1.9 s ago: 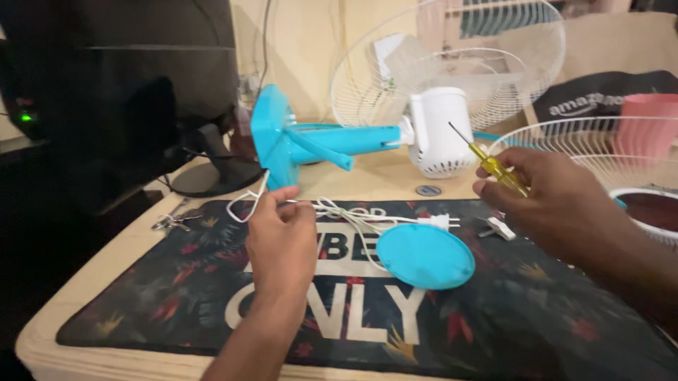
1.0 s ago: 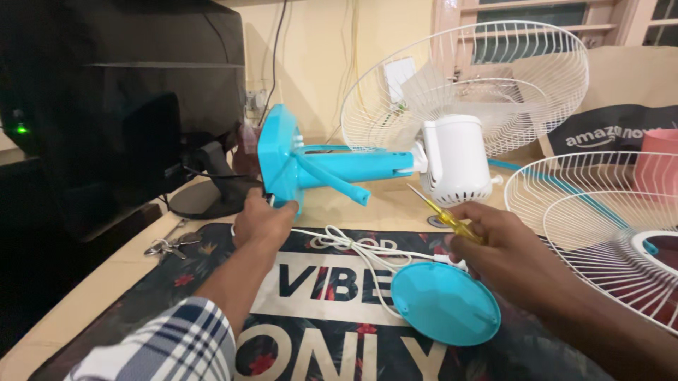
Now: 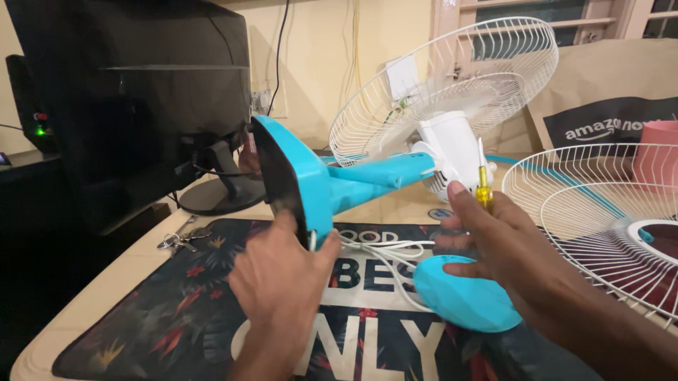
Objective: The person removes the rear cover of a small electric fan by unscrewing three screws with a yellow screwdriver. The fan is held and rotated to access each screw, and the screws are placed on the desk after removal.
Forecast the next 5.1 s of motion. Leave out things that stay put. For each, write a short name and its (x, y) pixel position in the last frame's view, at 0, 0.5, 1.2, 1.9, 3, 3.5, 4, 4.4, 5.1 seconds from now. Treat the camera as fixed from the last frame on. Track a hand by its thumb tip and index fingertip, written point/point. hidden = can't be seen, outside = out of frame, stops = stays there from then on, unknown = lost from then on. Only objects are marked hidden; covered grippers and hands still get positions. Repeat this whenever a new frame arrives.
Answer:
turquoise and white table fan with black base plate: (381, 173) (376, 189) (392, 193) (396, 191) (447, 163) (426, 161) (450, 179) (471, 191) (477, 197)
yellow screwdriver: (484, 190) (474, 161) (526, 258) (561, 164) (670, 203) (603, 217) (594, 238) (627, 232) (637, 189)
round turquoise plastic cover: (468, 293) (559, 300) (641, 330) stops
small silver screw: hidden hidden hidden (285, 115) (319, 155) (305, 131) (346, 122) (372, 128) (380, 128)
left hand: (336, 236)/(295, 236) (404, 288)/(362, 270) (283, 194)/(238, 195) (307, 190)/(298, 193) (368, 152)/(394, 161) (368, 142)/(358, 154) (415, 154)/(400, 149) (441, 166)/(423, 165) (448, 170)/(424, 170)
right hand: (458, 186)/(457, 208) (392, 215)/(448, 178) (500, 315)/(535, 290) (512, 163)/(497, 185) (594, 205)/(609, 213) (548, 217)/(518, 213) (538, 243)/(533, 240) (582, 257)/(591, 256) (633, 215)/(618, 228)

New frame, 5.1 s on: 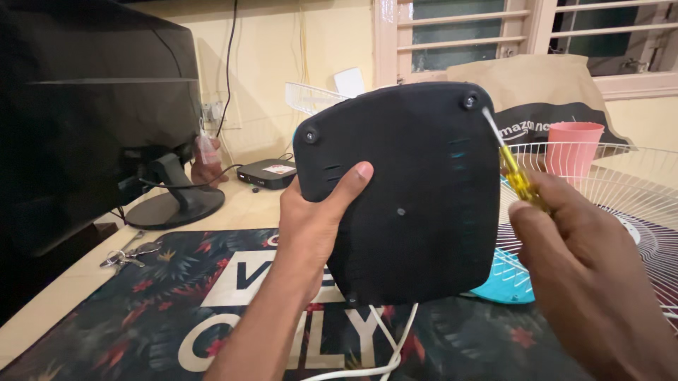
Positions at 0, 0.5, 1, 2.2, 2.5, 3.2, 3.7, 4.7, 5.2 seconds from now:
yellow screwdriver: (517, 178) (486, 180) (432, 154) (490, 149) (502, 153) (414, 159) (400, 160) (381, 163) (364, 167)
small silver screw: (309, 135) (312, 138) (319, 133) (298, 140) (313, 135) (316, 136) (323, 132) (317, 140) (316, 140)
left hand: (368, 170)/(355, 172) (367, 149)/(327, 110) (377, 149)/(346, 101) (363, 146)/(325, 123) (376, 143)/(339, 111) (369, 146)/(333, 100) (373, 146)/(341, 109) (375, 146)/(342, 109) (360, 160)/(342, 110)
right hand: (514, 199)/(509, 211) (499, 196)/(504, 180) (449, 157)/(439, 160) (499, 149)/(489, 153) (509, 159)/(504, 156) (428, 160)/(422, 146) (408, 155)/(405, 149) (385, 166)/(387, 146) (358, 185)/(366, 162)

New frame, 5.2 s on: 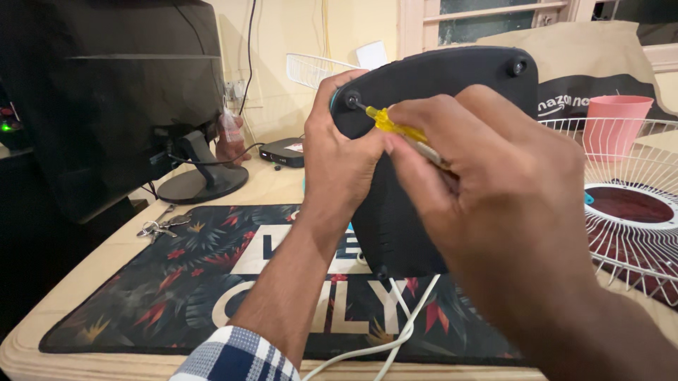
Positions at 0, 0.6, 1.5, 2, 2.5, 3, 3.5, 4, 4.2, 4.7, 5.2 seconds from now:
yellow screwdriver: (400, 127) (410, 119) (405, 119) (387, 122) (399, 139) (403, 138) (406, 133) (403, 140) (399, 139) (408, 135) (408, 136)
left hand: (389, 129)/(371, 76) (402, 116)/(370, 80) (406, 111)/(373, 77) (389, 119)/(369, 82) (410, 111)/(370, 82) (411, 111)/(373, 83) (403, 114)/(371, 82) (390, 126)/(368, 78) (390, 129)/(366, 79) (398, 125)/(370, 84) (406, 118)/(369, 85)
right hand: (394, 146)/(403, 122) (409, 95)/(403, 121) (410, 112)/(410, 114) (386, 131)/(393, 124) (405, 160)/(388, 123) (403, 150)/(410, 135) (410, 150)/(400, 122) (384, 142)/(403, 115) (384, 148)/(392, 133) (405, 149)/(398, 118) (401, 137)/(418, 134)

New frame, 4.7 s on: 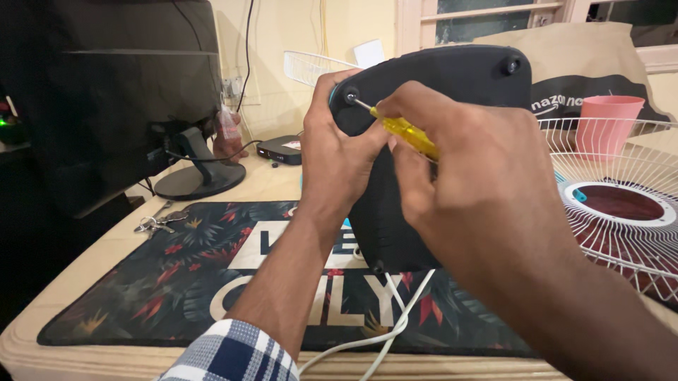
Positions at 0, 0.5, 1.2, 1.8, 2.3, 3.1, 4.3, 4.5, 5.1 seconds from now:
yellow screwdriver: (403, 129) (403, 131) (394, 128) (404, 123) (395, 143) (412, 119) (406, 130) (397, 129) (407, 119)
left hand: (394, 120)/(366, 79) (401, 113)/(365, 80) (396, 116)/(364, 81) (394, 114)/(362, 78) (410, 110)/(367, 80) (403, 110)/(368, 78) (392, 115)/(362, 80) (397, 120)/(363, 82) (398, 114)/(363, 80)
right hand: (400, 143)/(393, 112) (396, 131)/(413, 129) (391, 124)/(388, 134) (392, 134)/(399, 110) (399, 164)/(395, 182) (414, 133)/(399, 105) (411, 146)/(399, 113) (415, 136)/(404, 129) (409, 137)/(391, 104)

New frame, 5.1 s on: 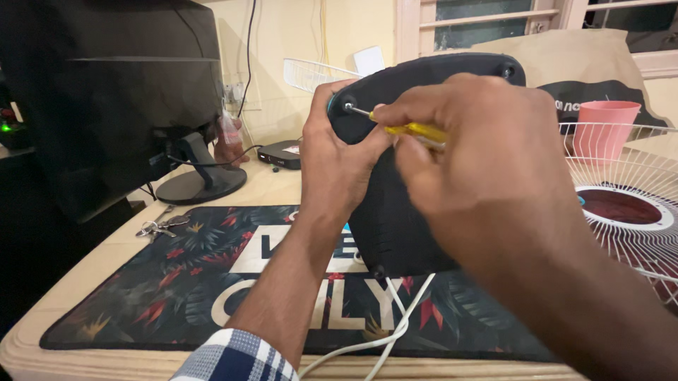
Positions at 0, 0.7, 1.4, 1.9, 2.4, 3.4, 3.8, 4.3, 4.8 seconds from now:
yellow screwdriver: (405, 127) (401, 137) (403, 144) (399, 133) (400, 128) (405, 149) (410, 142) (413, 138) (413, 136)
left hand: (397, 121)/(362, 88) (399, 122)/(365, 86) (394, 131)/(362, 84) (393, 123)/(361, 84) (401, 121)/(362, 90) (398, 124)/(362, 90) (404, 120)/(365, 90) (404, 123)/(352, 87) (359, 132)/(343, 76)
right hand: (407, 144)/(389, 112) (400, 152)/(388, 134) (393, 155)/(377, 133) (393, 140)/(400, 114) (406, 141)/(388, 114) (405, 165)/(395, 146) (422, 167)/(417, 121) (423, 152)/(425, 130) (430, 159)/(411, 129)

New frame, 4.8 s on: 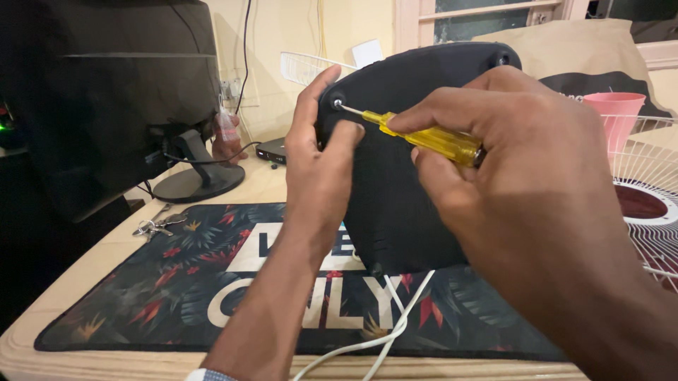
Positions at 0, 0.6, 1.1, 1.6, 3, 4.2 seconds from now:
left hand: (355, 127)/(339, 70) (323, 103)/(335, 71) (323, 113)/(337, 69) (328, 107)/(334, 67) stops
right hand: (427, 153)/(408, 122) (428, 131)/(436, 103) (415, 143)/(435, 128) (415, 154)/(415, 122) (414, 155)/(397, 119) (401, 145)/(402, 127)

